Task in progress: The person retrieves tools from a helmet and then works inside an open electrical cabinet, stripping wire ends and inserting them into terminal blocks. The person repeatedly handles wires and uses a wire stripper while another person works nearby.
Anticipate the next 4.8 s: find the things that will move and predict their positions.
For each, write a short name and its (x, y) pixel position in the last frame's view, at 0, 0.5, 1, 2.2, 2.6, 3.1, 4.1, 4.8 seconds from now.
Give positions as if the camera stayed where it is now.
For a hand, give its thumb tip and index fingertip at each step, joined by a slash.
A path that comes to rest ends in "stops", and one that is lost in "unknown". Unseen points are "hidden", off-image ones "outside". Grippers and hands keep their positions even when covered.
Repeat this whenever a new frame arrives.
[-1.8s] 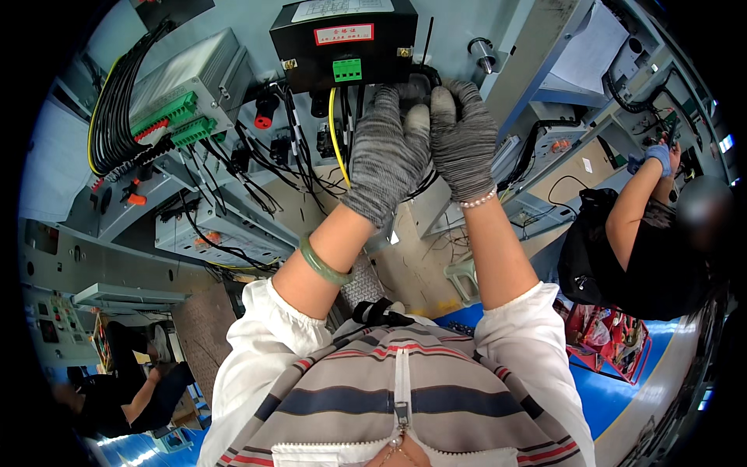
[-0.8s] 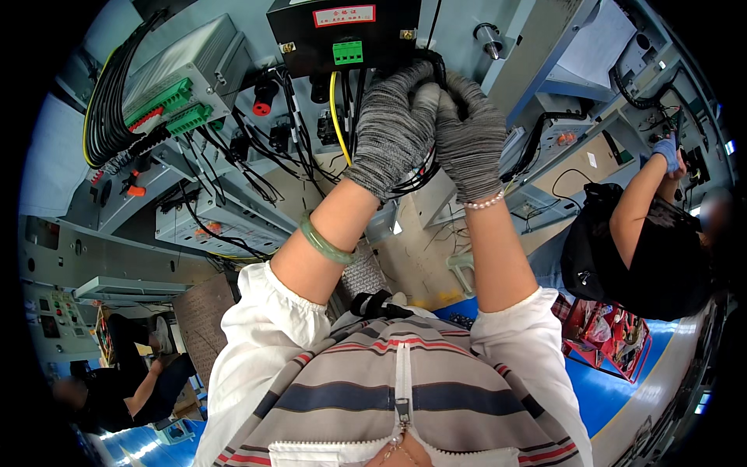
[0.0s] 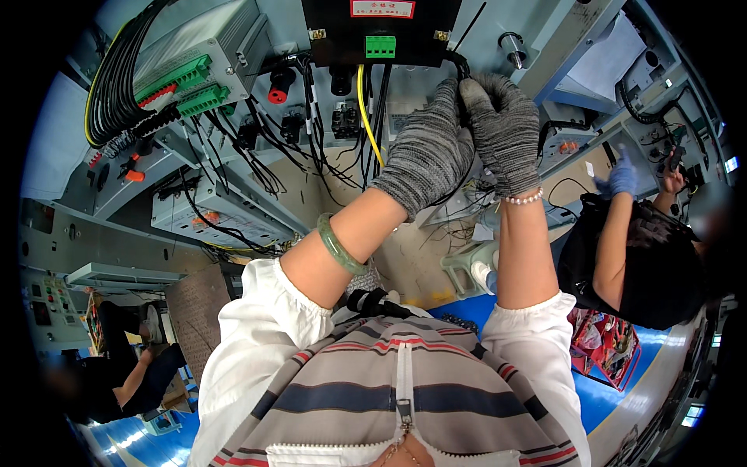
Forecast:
black wire bundle: (463, 105) (459, 105) (458, 104) (453, 96) (452, 96) (455, 93) (421, 160) (447, 114)
left hand: (462, 129)/(450, 86) (464, 127)/(442, 86) (455, 126)/(439, 71) (464, 119)/(445, 66) (463, 120)/(444, 69) (452, 123)/(434, 64) (178, 252)/(179, 247) (156, 201)/(154, 193)
right hand: (461, 86)/(468, 86) (456, 85)/(464, 85) (456, 80)/(462, 81) (475, 74)/(456, 72) (471, 73)/(453, 73) (461, 79)/(456, 80) (429, 118)/(419, 109) (458, 171)/(459, 159)

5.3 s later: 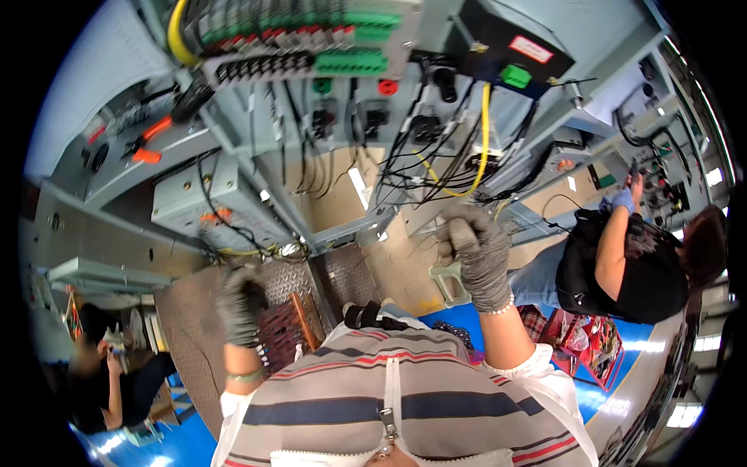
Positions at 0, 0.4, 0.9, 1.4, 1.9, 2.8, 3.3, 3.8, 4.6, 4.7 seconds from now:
bunch of black cable ties: (219, 259) (327, 252) (370, 249) (427, 198) (562, 114) (574, 113) (580, 93) (581, 88) (575, 86) (574, 85)
single black cable tie: hidden hidden hidden (536, 214) (581, 147) (582, 125) (591, 114) (593, 122) (588, 113) (587, 113)
black wire bundle: (525, 126) (525, 126) (525, 126) (525, 126) (525, 126) (529, 138) (549, 127) (549, 138) (546, 131) (544, 131)
left hand: (241, 274)/(244, 271) (344, 265)/(353, 255) (386, 261)/(388, 248) (460, 254)/(453, 232) (585, 158)/(574, 156) (552, 124)/(544, 106) (581, 122)/(573, 110) (583, 126)/(571, 115) (576, 118)/(561, 109) (575, 118)/(560, 109)
right hand: (453, 224)/(443, 218) (396, 289)/(394, 277) (423, 285)/(415, 290) (557, 246)/(546, 242) (599, 188)/(596, 183) (595, 137)/(592, 131) (595, 122)/(594, 117) (598, 134)/(595, 120) (595, 125)/(591, 111) (596, 124)/(590, 112)

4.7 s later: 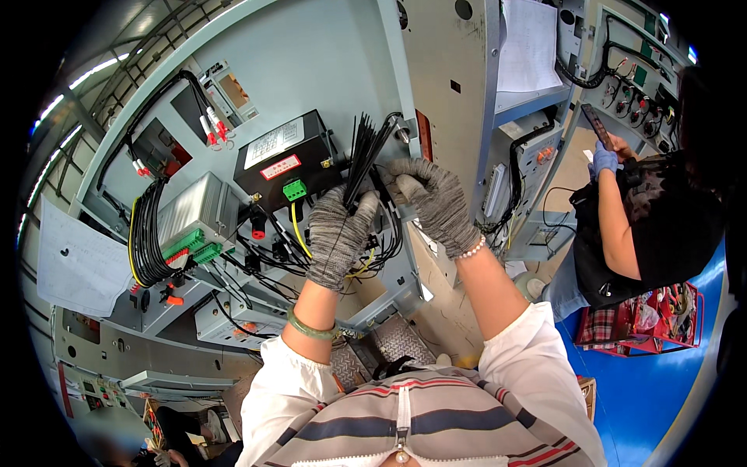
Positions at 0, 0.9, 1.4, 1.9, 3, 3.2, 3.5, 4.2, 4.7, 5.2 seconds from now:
bunch of black cable ties: (363, 160) (384, 167) (411, 186) (400, 179) (358, 168) (357, 174) (357, 179) (360, 173) stops
single black cable tie: (386, 177) (390, 188) (404, 187) (417, 186) (384, 198) (385, 194) (384, 193) (386, 195) (385, 193) (380, 198)
black wire bundle: (389, 208) (395, 223) (394, 224) (390, 219) (381, 195) (376, 196) (373, 195) stops
left hand: (375, 195)/(367, 192) (386, 196)/(376, 186) (388, 207)/(384, 184) (377, 202)/(374, 181) (387, 207)/(358, 202) (381, 210)/(357, 205) (375, 210)/(358, 206) (377, 207)/(368, 205) (378, 204)/(369, 203) (374, 204)/(358, 200)
right hand: (404, 180)/(395, 171) (401, 188)/(397, 183) (398, 189)/(402, 164) (428, 190)/(431, 175) (383, 206)/(387, 199) (382, 206)/(386, 196) (384, 205)/(386, 198) (389, 205)/(386, 198) (386, 202)/(389, 193) (376, 209)/(381, 203)

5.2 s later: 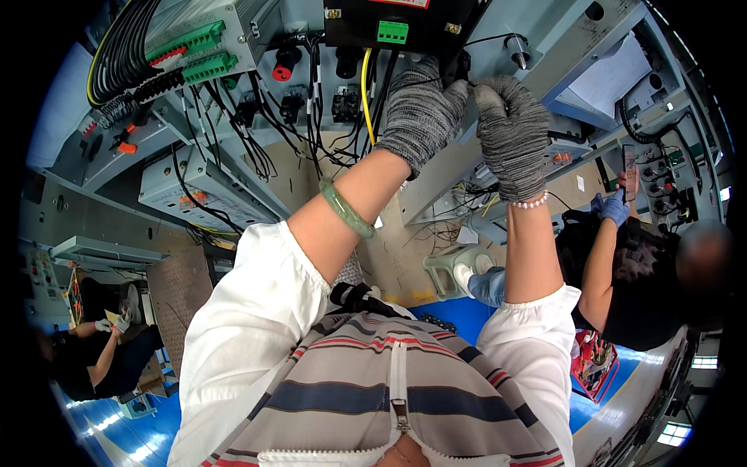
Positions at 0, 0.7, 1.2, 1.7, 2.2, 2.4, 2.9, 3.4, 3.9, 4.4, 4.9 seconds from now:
bunch of black cable ties: (459, 44) (472, 32) (469, 29) (474, 59) (351, 181) (343, 166) (306, 206) (300, 258) (176, 272) (245, 267) (239, 235)
single black cable tie: (472, 84) (473, 81) (461, 84) (490, 111) stops
black wire bundle: (461, 72) (461, 73) (455, 74) (453, 104) stops
left hand: (464, 86)/(435, 74) (466, 84)/(444, 74) (461, 80)/(448, 69) (495, 111)/(464, 77) (428, 208)/(429, 216) (413, 195)/(423, 217) (337, 230)/(350, 243) (328, 277)/(349, 285) (201, 275)/(204, 280) (261, 283)/(274, 286) (255, 261)/(263, 267)
right hand: (480, 90)/(479, 88) (483, 86)/(475, 77) (480, 94)/(472, 81) (515, 180)/(492, 181) (418, 207)/(384, 198) (395, 213)/(379, 194) (368, 288)/(376, 245) (333, 334)/(341, 276) (342, 337)/(341, 317) (294, 319)/(298, 280) (269, 305)/(277, 256)

